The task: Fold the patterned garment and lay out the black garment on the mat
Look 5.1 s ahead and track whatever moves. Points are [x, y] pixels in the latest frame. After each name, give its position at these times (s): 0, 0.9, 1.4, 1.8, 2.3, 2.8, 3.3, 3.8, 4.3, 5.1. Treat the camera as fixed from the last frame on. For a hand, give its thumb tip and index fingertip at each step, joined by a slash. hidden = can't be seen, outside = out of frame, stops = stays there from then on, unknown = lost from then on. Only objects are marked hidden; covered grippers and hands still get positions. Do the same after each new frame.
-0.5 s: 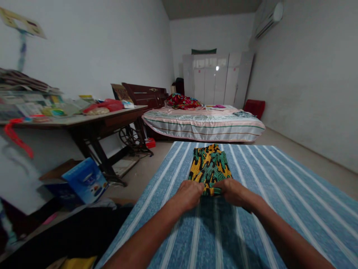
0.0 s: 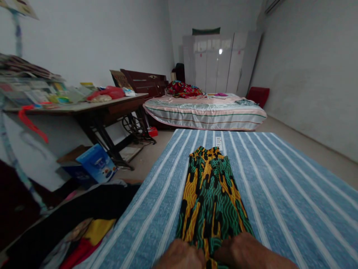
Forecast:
green, yellow and black patterned shirt: [211, 202] [210, 178] [209, 178] stops
left hand: [193, 266]/[194, 268] [196, 173]/[198, 176] [197, 172]/[199, 174] [197, 173]/[199, 175] [195, 170]/[198, 173] [200, 182]/[197, 182] [199, 183]/[195, 179] [197, 181]/[199, 177] [197, 184]/[198, 188] [201, 190]/[204, 181]
right hand: [227, 267]/[222, 268] [218, 172]/[215, 176] [218, 170]/[211, 173] [218, 171]/[211, 174] [218, 172]/[211, 171] [216, 195]/[210, 180] [221, 178]/[226, 180] [225, 181]/[224, 183] [231, 188]/[225, 189] [224, 185]/[225, 188]

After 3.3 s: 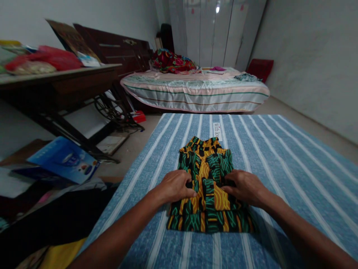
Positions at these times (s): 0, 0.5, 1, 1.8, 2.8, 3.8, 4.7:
left hand: [193, 195]/[187, 189] [190, 194]/[193, 185] [191, 202]/[191, 209] [196, 212]/[201, 199] [202, 235]/[209, 239] [192, 149]/[194, 146] [178, 182]/[174, 185]
right hand: [224, 186]/[229, 187] [229, 189]/[227, 192] [240, 208]/[231, 206] [229, 201]/[231, 206] [235, 232]/[225, 231] [218, 150]/[215, 151] [241, 171]/[240, 171]

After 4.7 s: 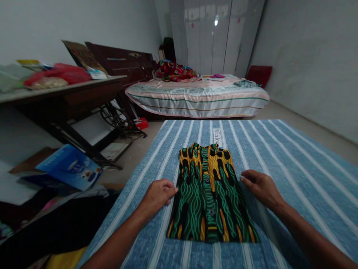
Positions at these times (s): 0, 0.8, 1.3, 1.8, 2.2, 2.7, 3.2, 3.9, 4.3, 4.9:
left hand: [178, 189]/[174, 192] [185, 223]/[175, 227] [189, 228]/[180, 225] [187, 229]/[183, 222] [185, 241]/[179, 236] [177, 226]/[169, 232] [180, 215]/[173, 225] [171, 205]/[168, 209] [179, 191]/[175, 193] [175, 191]/[173, 197]
right hand: [241, 178]/[241, 177] [247, 221]/[258, 235] [244, 223]/[255, 234] [248, 224]/[254, 234] [250, 236]/[257, 243] [251, 237]/[260, 247] [207, 220]/[203, 203] [189, 223]/[192, 196] [191, 220]/[195, 194] [200, 207]/[200, 193]

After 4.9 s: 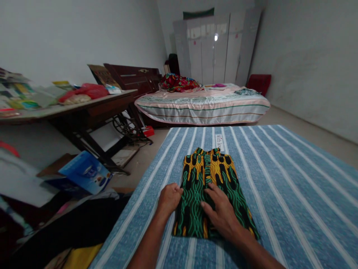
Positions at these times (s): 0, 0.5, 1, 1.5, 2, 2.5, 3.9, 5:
left hand: [181, 190]/[180, 195] [184, 184]/[180, 190] [183, 185]/[181, 190] [185, 202]/[180, 199] [188, 183]/[183, 186] [181, 183]/[180, 189] [182, 196]/[179, 194] [183, 212]/[181, 199]
right hand: [204, 203]/[204, 192] [206, 180]/[204, 174] [213, 174]/[210, 173] [202, 183]/[202, 172] [200, 183]/[201, 174] [200, 183]/[201, 175] [200, 182]/[201, 178] [224, 169]/[220, 167]

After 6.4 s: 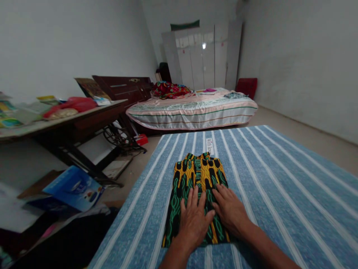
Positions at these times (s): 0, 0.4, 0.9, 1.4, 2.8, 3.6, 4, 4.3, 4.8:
green, yellow and black patterned shirt: [200, 199] [200, 199] [200, 199] [197, 192] stops
left hand: [211, 211]/[205, 192] [211, 187]/[210, 182] [220, 179]/[217, 170] [219, 178]/[217, 166] [221, 178]/[212, 167] [219, 177]/[212, 163] [219, 177]/[215, 164] stops
right hand: [216, 203]/[212, 192] [218, 202]/[216, 190] [219, 202]/[215, 192] [208, 158]/[210, 163] [215, 156]/[216, 157] [202, 160]/[198, 161] [199, 159]/[197, 160] stops

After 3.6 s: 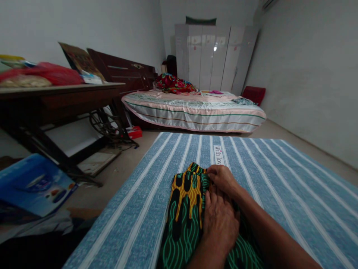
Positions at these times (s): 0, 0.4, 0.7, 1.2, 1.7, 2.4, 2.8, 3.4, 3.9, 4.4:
green, yellow and black patterned shirt: [202, 221] [204, 222] [204, 223] [204, 223] [206, 223] [203, 224] [209, 231] stops
left hand: [239, 209]/[228, 184] [239, 209]/[232, 186] [238, 208]/[233, 185] [237, 209]/[233, 186] [234, 211]/[232, 186] [233, 205]/[233, 206] [189, 189]/[189, 178] [181, 182]/[179, 177] [191, 191]/[189, 179] [189, 189]/[188, 178]
right hand: [211, 175]/[206, 176] [208, 174]/[205, 174] [209, 173]/[203, 169] [206, 175]/[203, 171] [211, 175]/[206, 174] [210, 176]/[208, 177] [208, 177]/[205, 179] [198, 198]/[198, 182] [202, 191]/[199, 180] [198, 206]/[200, 184]

